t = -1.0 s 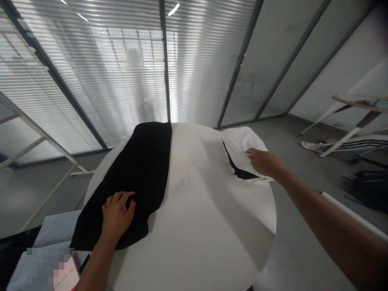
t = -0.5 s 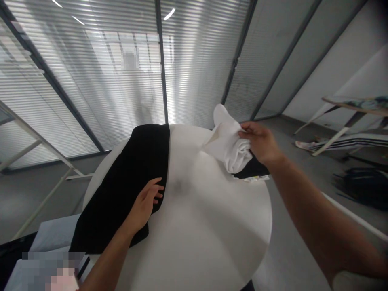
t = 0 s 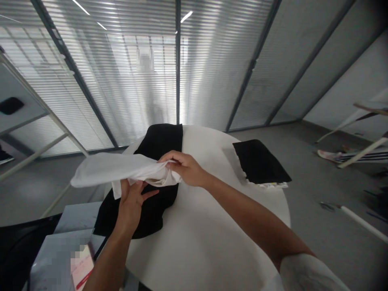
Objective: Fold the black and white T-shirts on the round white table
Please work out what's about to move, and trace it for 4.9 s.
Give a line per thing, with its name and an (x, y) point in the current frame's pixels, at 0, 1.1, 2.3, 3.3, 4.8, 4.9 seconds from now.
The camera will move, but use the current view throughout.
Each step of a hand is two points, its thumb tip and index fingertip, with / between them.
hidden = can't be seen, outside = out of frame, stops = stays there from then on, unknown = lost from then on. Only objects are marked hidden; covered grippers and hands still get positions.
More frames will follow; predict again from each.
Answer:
white T-shirt: (127, 171) (147, 195) (151, 185) (154, 178) (155, 175) (155, 175)
left hand: (141, 177)/(135, 165) (119, 207)/(119, 206) (145, 188)/(147, 184) stops
right hand: (168, 164)/(162, 163) (174, 159)/(171, 155) (170, 161)/(165, 161) (180, 131)/(179, 123) (244, 155)/(249, 150) (247, 162)/(252, 155)

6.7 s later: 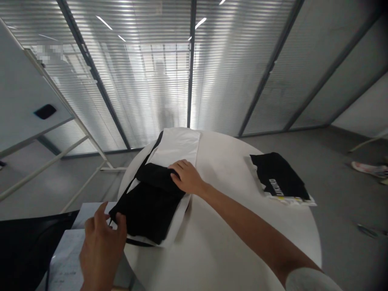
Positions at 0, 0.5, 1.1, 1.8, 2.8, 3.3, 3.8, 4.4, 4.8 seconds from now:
plain black T-shirt: (150, 202) (156, 199) (158, 192) (161, 188) (166, 182) stops
black T-shirt with yellow and white print: (279, 176) (279, 176) (279, 176) (279, 176) (279, 176) (279, 176) (281, 168) (281, 169) (285, 161)
left hand: (123, 212)/(111, 200) (151, 198)/(151, 194) (151, 199)/(151, 194) (151, 205)/(151, 202) (156, 200)/(156, 195) stops
right hand: (172, 177)/(167, 170) (173, 174)/(171, 173) (177, 167)/(176, 160) (181, 158)/(180, 157) (202, 146)/(201, 147) (260, 174)/(269, 165) (275, 185)/(272, 178) (274, 186)/(272, 179) (297, 160)/(295, 155)

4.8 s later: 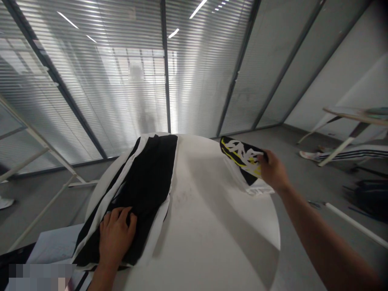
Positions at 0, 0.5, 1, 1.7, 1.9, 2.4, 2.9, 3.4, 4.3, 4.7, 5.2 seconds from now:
black T-shirt with yellow and white print: (244, 158) (159, 179) (111, 202) (112, 216) (121, 203) (123, 202) (124, 189) (126, 178) (133, 133) stops
white T-shirt: (250, 181) (250, 181) (250, 181) (250, 181) (250, 181) (250, 181) (250, 181) (250, 181) (250, 181) (246, 170) (239, 168)
left hand: (132, 214)/(131, 208) (129, 192)/(132, 182) (99, 210)/(85, 196) (125, 227)/(129, 218) stops
right hand: (257, 156)/(255, 152) (185, 157)/(181, 149) (150, 173)/(148, 172) (145, 203)/(142, 199) (157, 162)/(154, 161) (154, 180)/(151, 178) (161, 165)/(159, 165) (155, 157)/(155, 156) unknown

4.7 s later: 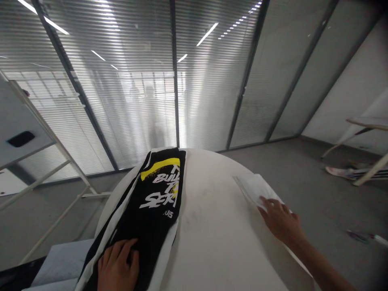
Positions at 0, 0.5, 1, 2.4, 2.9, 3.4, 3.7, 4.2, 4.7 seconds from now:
white T-shirt: (261, 194) (248, 191) (165, 194) (121, 237) (138, 218) (143, 210) (143, 210) (144, 208) (144, 206)
left hand: (132, 251)/(135, 239) (131, 250)/(135, 240) (146, 210)/(154, 203) (116, 259)/(123, 242) (134, 250)/(139, 239) (134, 251)/(138, 241) (133, 251)/(138, 242) unknown
right hand: (262, 207)/(261, 199) (269, 186)/(261, 185) (191, 196)/(182, 194) (149, 231)/(143, 214) (165, 182)/(163, 177) (168, 169)/(169, 164) (173, 172)/(172, 169) unknown

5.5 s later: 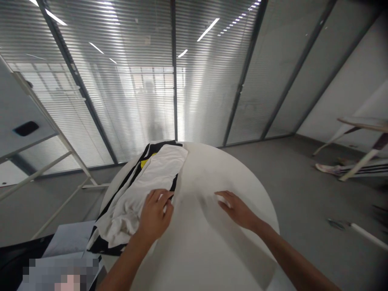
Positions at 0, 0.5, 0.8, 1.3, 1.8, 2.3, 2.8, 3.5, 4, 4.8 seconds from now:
left hand: (169, 202)/(174, 194) (197, 209)/(197, 194) stops
right hand: (220, 201)/(214, 194) (210, 207)/(211, 192) unknown

